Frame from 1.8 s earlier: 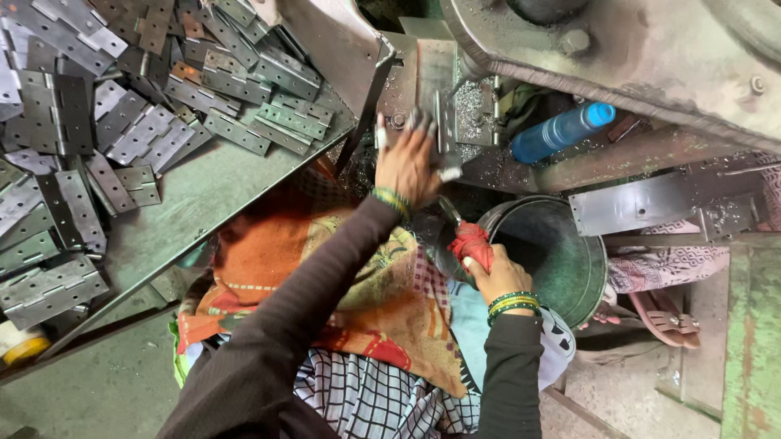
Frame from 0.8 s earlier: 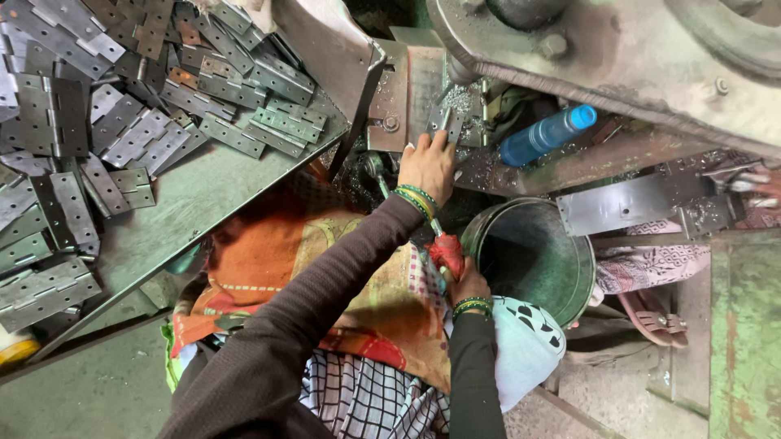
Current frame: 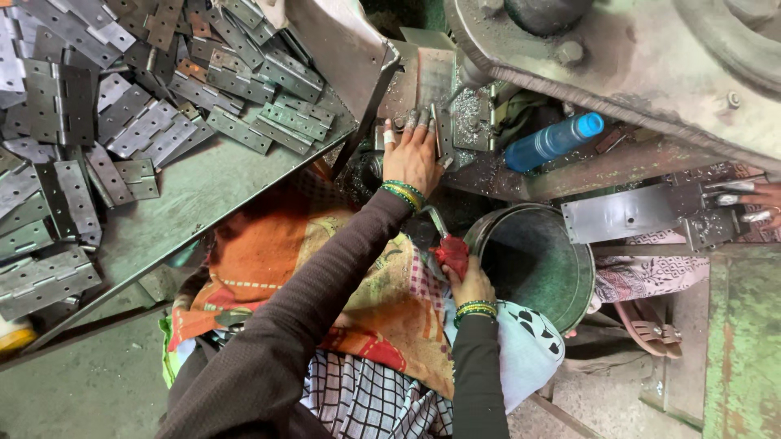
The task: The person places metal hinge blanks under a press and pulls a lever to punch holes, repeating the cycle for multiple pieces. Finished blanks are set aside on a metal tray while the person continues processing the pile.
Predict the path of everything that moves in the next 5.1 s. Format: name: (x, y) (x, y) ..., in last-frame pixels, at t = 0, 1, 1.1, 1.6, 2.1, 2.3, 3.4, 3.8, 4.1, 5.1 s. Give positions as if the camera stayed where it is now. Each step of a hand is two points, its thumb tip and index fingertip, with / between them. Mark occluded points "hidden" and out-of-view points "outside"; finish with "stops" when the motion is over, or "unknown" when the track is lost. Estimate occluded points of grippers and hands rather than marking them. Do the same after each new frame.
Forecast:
steel hinge with holes: (436, 132) (434, 131) (435, 130) (435, 127) (435, 117) (433, 112) (433, 103) (431, 94) (433, 92) (433, 74)
right hand: (444, 266)/(469, 257) (460, 260)/(483, 256) (457, 262)/(481, 260) (457, 263)/(478, 262) (449, 264)/(473, 261) (457, 260)/(479, 258) (446, 260)/(471, 261) (452, 262)/(476, 264) (449, 263)/(475, 262) (441, 266)/(460, 263)

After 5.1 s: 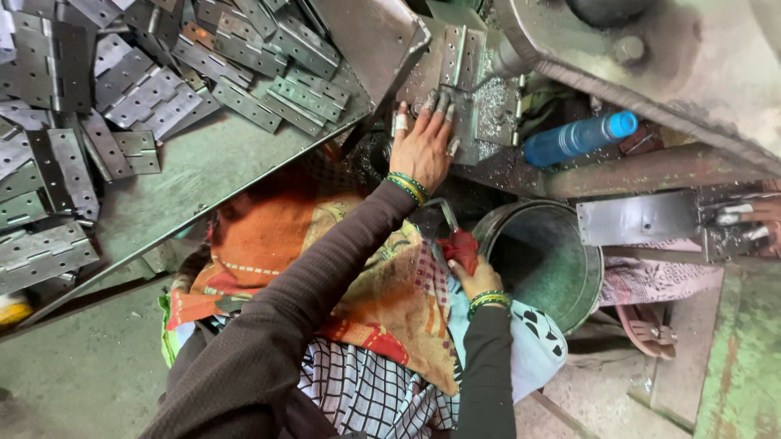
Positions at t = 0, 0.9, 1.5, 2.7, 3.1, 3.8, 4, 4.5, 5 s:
metal lever with red cloth-wrapped handle: (460, 250) (454, 250) (460, 250) (472, 246) (476, 244) (477, 243) (466, 248) (477, 244) (469, 248)
steel hinge with holes: (460, 57) (460, 57) (458, 59) (459, 111) (458, 112) (457, 116) (458, 116) (459, 106) (460, 99)
left hand: (447, 151)/(448, 111) (447, 153)/(447, 115) (441, 101)/(442, 76) (450, 140)/(454, 107) (451, 146)/(448, 114) (444, 153)/(447, 118) (446, 150)/(449, 120) (452, 139)/(451, 104) (446, 140)/(449, 105)
right hand: (449, 261)/(469, 258) (443, 261)/(467, 254) (448, 261)/(474, 254) (463, 255)/(487, 254) (469, 257)/(490, 255) (472, 254)/(493, 253) (459, 258)/(479, 260) (472, 257)/(495, 252) (463, 265)/(485, 261)

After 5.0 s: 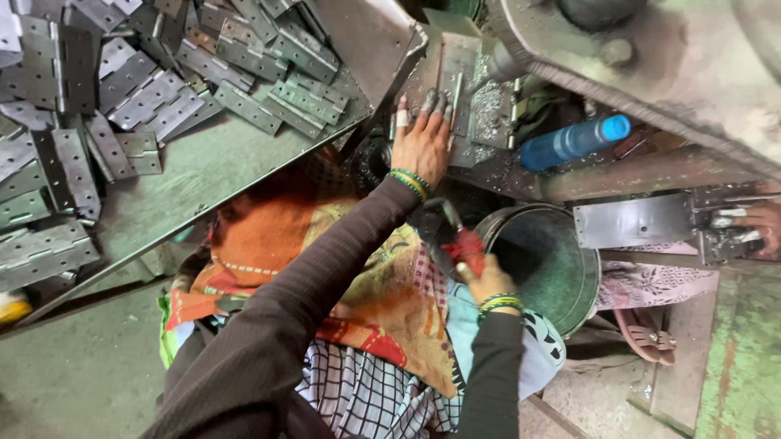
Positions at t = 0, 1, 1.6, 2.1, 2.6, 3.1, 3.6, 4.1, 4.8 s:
steel hinge with holes: (456, 102) (457, 88) (460, 76) stops
left hand: (443, 142)/(446, 109) (445, 124)/(444, 101) (446, 112)/(448, 86) (444, 116)/(445, 88) (451, 114)/(446, 87) (446, 120)/(445, 89) (447, 120)/(444, 93) (447, 125)/(446, 95) (444, 129)/(446, 99)

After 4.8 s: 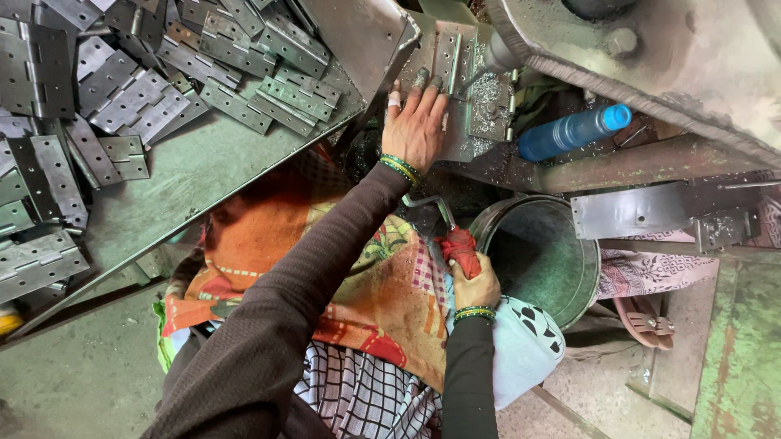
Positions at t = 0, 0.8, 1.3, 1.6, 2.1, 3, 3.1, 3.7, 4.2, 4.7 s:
left hand: (440, 123)/(441, 92) (440, 128)/(442, 97) (438, 132)/(442, 100) (437, 132)/(442, 100) (436, 136)/(443, 100) (432, 154)/(442, 126) (431, 153)/(441, 127) (429, 163)/(440, 133) (431, 164)/(441, 134) (429, 107)/(442, 84)

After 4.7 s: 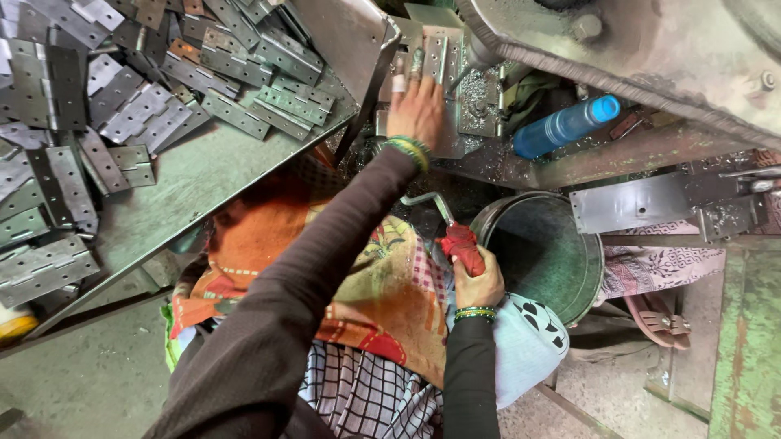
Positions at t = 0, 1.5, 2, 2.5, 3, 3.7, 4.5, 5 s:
steel hinge with holes: (234, 117) (234, 117) (238, 124) (241, 131) (244, 143) (238, 142) (434, 142) (436, 123)
left hand: (420, 108)/(432, 85) (438, 121)/(433, 88) (256, 140)/(258, 100) (234, 130)/(236, 120) (250, 155)/(234, 139) (231, 145)/(213, 118) (434, 139)/(419, 108) (433, 146)/(431, 114)

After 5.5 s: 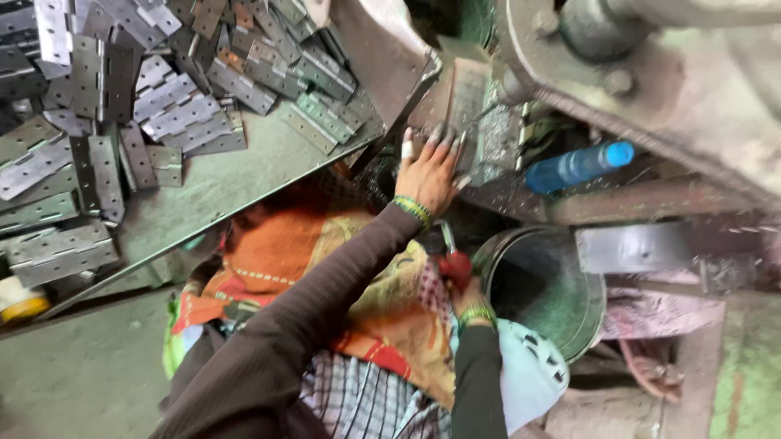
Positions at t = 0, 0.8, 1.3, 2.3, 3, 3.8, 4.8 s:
metal lever with red cloth-wrapped handle: (455, 270) (478, 261) (466, 265) stops
steel hinge with holes: (461, 154) (462, 142) (462, 140) (466, 111) (470, 101) (466, 170) (472, 149)
left hand: (456, 188)/(455, 144) (457, 177)/(456, 138) (451, 166)/(454, 134) (458, 137)/(458, 113) (458, 124)/(462, 101) (446, 186)/(461, 171) (456, 191)/(456, 147)
right hand: (449, 279)/(468, 276) (471, 271)/(500, 269) (454, 277)/(482, 270) (450, 275)/(478, 269) (447, 281)/(471, 274) (453, 278)/(483, 267) (450, 276)/(477, 268)

